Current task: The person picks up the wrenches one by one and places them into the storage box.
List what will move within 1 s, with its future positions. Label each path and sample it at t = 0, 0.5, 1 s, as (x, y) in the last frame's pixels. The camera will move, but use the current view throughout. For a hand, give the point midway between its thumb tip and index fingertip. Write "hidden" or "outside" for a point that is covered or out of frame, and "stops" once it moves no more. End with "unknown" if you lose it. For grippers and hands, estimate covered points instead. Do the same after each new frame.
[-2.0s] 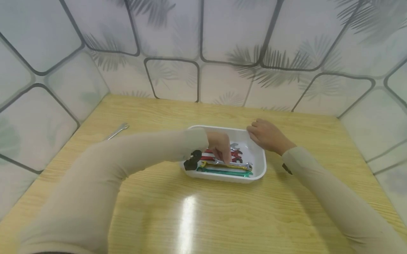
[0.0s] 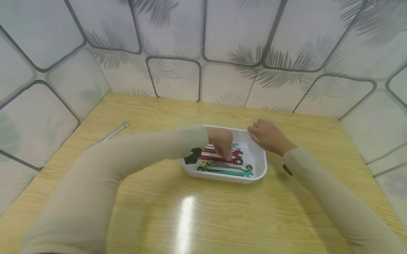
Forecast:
left hand: (230, 158) (229, 148) unknown

